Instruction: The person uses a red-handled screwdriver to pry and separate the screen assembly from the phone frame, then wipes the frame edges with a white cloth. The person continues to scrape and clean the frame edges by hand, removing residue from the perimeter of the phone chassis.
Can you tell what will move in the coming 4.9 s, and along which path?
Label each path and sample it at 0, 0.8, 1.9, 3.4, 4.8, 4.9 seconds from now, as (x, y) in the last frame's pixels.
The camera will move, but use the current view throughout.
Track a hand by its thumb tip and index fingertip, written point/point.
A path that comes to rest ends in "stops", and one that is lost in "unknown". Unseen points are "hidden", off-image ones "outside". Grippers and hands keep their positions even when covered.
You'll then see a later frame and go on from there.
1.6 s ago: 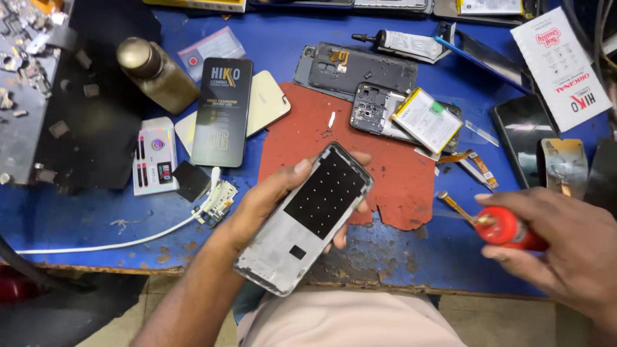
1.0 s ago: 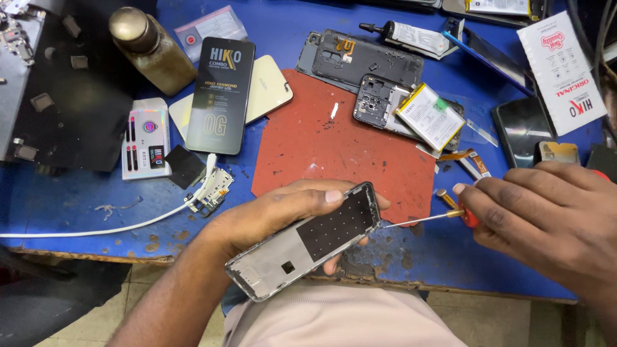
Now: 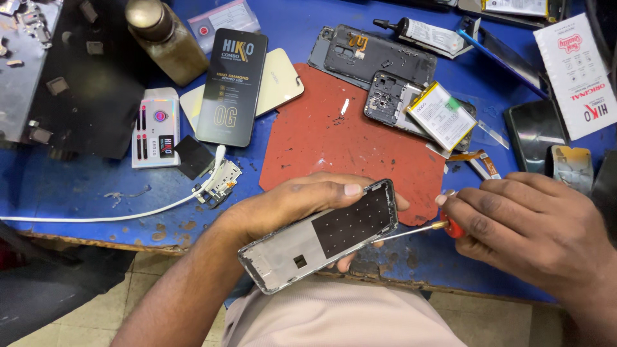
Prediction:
phone chassis frame with black dotted pad: (319, 236) (276, 277) outside outside (106, 327) (102, 325)
red-handled electric screwdriver tool: (455, 227) (420, 266) outside outside outside outside
left hand: (354, 192)/(392, 207) (317, 222)/(374, 234) (170, 300)/(253, 298) (66, 334)/(213, 294) outside/(119, 165) outside/(110, 161)
right hand: (454, 233)/(451, 201) (421, 270)/(414, 236) outside/(256, 339) outside outside outside

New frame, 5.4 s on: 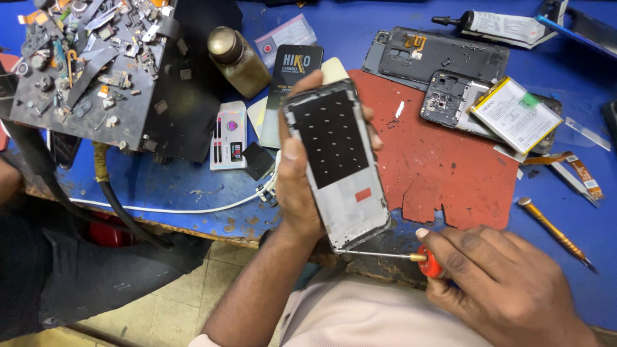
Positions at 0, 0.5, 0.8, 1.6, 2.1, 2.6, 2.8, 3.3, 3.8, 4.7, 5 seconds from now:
phone chassis frame with black dotted pad: (338, 166) (289, 152) (290, 155) (311, 154) (312, 158) (329, 168) (334, 175) (329, 180) (337, 183) (328, 141) (298, 127)
red-handled electric screwdriver tool: (430, 262) (432, 268) (427, 265) (427, 262) (416, 261) (413, 261) (407, 262) (396, 260) (386, 258) (397, 265) (390, 275)
left hand: (289, 140)/(316, 84) (231, 181)/(207, 102) (237, 198)/(195, 114) (267, 210)/(215, 122) (272, 223)/(218, 116) (300, 246)/(243, 140) (307, 249)/(247, 140) (306, 249)/(249, 143) (317, 247)/(259, 149) (351, 200)/(267, 135) (338, 181)/(239, 161)
right hand: (434, 274)/(431, 236) (426, 287)/(429, 238) (420, 281)/(423, 236) (416, 280)/(422, 231) (406, 278)/(410, 226) (409, 272)/(409, 224) (402, 274)/(402, 223) (390, 272)/(392, 221) (381, 271)/(384, 221) (402, 279)/(406, 234) (391, 282)/(393, 244)

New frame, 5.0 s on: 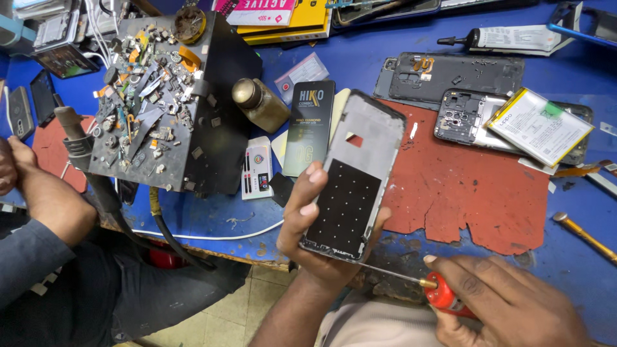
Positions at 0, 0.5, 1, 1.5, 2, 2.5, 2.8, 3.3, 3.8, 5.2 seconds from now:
phone chassis frame with black dotted pad: (354, 176) (338, 185) (358, 191) (328, 188) (318, 188) (314, 183) (301, 183) (286, 183) (294, 187) (282, 190)
red-handled electric screwdriver tool: (445, 294) (432, 305) (470, 236) (416, 226) (388, 220) (393, 217) (427, 223) (393, 221) (413, 191) (421, 192)
left hand: (390, 216)/(313, 210) (380, 210)/(311, 231) (349, 251)/(310, 168) (312, 236)/(291, 165) (296, 234)/(283, 166) (288, 226)/(278, 161) (272, 226)/(263, 156) (254, 227)/(249, 155) (253, 220)/(271, 150) (234, 213)/(255, 140)
right hand: (447, 300)/(446, 265) (427, 310)/(424, 270) (481, 253)/(474, 214) (443, 237)/(426, 198) (422, 247)/(408, 200) (426, 238)/(412, 197) (454, 240)/(443, 202) (425, 254)/(414, 203) (445, 219)/(436, 166) (448, 221)/(443, 173)

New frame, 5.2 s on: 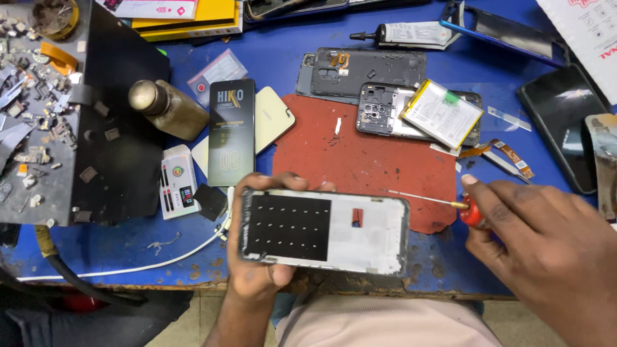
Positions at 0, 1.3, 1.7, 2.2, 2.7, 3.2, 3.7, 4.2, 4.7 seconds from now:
phone chassis frame with black dotted pad: (324, 232) (330, 246) (261, 210) (301, 219) (304, 209) (291, 209) (280, 207) (279, 204) (313, 193)
red-handled electric screwdriver tool: (473, 212) (482, 188) (482, 188) (531, 159) (571, 134) (545, 182) (508, 188) stops
thin metal scraper blade: (509, 119) (509, 119) (509, 119) (509, 119) (509, 119) (471, 124) (475, 149) (480, 171) (322, 166)
left hand: (284, 274)/(271, 176) (299, 284)/(288, 169) (254, 265)/(211, 160) (308, 186)/(310, 136) (317, 180)/(316, 133) (298, 175)/(306, 133) (275, 166)/(291, 130) (208, 186)/(271, 127) (288, 220)/(270, 149)
right hand: (476, 228)/(471, 184) (411, 210)/(423, 202) (510, 176)/(521, 157) (510, 167)/(540, 123) (539, 132)/(539, 114) (505, 143)/(512, 131) (522, 122)/(539, 89) (521, 163)/(503, 153) (381, 184)/(375, 169)

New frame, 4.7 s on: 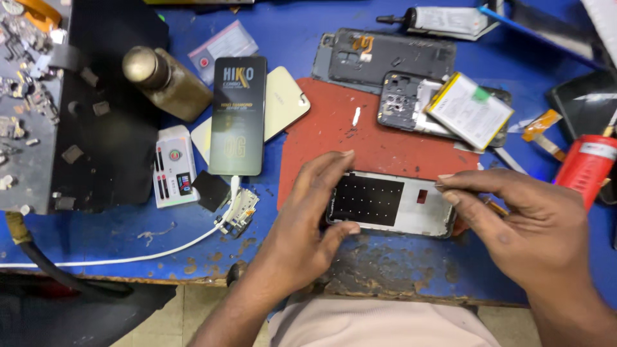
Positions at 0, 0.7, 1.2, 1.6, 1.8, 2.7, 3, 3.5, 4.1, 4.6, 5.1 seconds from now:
phone chassis frame with black dotted pad: (390, 204) (355, 191) (351, 188) (352, 189) (353, 190) (355, 192) (356, 193) (357, 195) (358, 191) stops
left hand: (355, 230)/(347, 156) (307, 223)/(292, 151) (306, 224)/(297, 158) (308, 223)/(298, 160) (310, 224)/(299, 160) (312, 226)/(300, 157) (314, 226)/(301, 159) (314, 229)/(301, 161) stops
right hand: (456, 197)/(451, 181) (326, 212)/(324, 197) (323, 212)/(321, 198) (324, 212)/(324, 198) (324, 214)/(322, 201) (326, 220)/(324, 204) (327, 218)/(325, 204) (331, 224)/(329, 209) (327, 184)/(327, 169) (325, 183)/(323, 169) (323, 186)/(322, 171)

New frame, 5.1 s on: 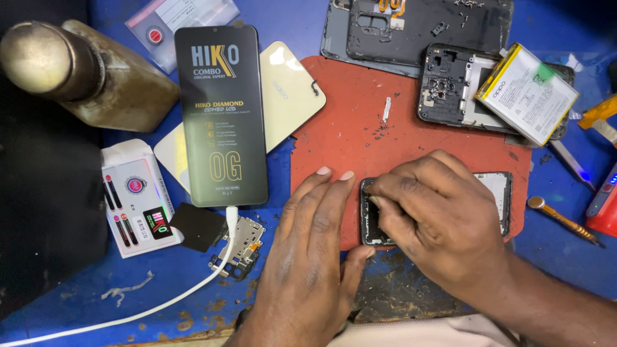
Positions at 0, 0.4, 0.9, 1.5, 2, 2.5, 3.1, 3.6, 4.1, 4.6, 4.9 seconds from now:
phone chassis frame with black dotted pad: (436, 208) (436, 210) (439, 211) (445, 222) (440, 213) (435, 210) (434, 210) (434, 209) (458, 235) (460, 302) (441, 291)
thin metal scraper blade: hidden hidden hidden hidden hidden hidden hidden hidden (546, 168) (530, 207) (457, 210)
left hand: (371, 255)/(346, 179) (371, 256)/(347, 181) (372, 257)/(347, 183) (377, 263)/(360, 186) (370, 261)/(389, 228) (363, 257)/(379, 235) (363, 257)/(382, 235) (363, 258)/(379, 236) (406, 276)/(408, 209) (496, 250)/(477, 186) (447, 232)/(445, 184)
right hand: (377, 203)/(377, 186) (380, 206)/(380, 189) (382, 214)/(383, 197) (414, 204)/(418, 192) (387, 209)/(387, 191) (380, 200)/(380, 183) (379, 201)/(386, 191) (379, 192)/(391, 189) (576, 187)/(595, 195) (545, 218)/(547, 199) (469, 217)/(471, 204)

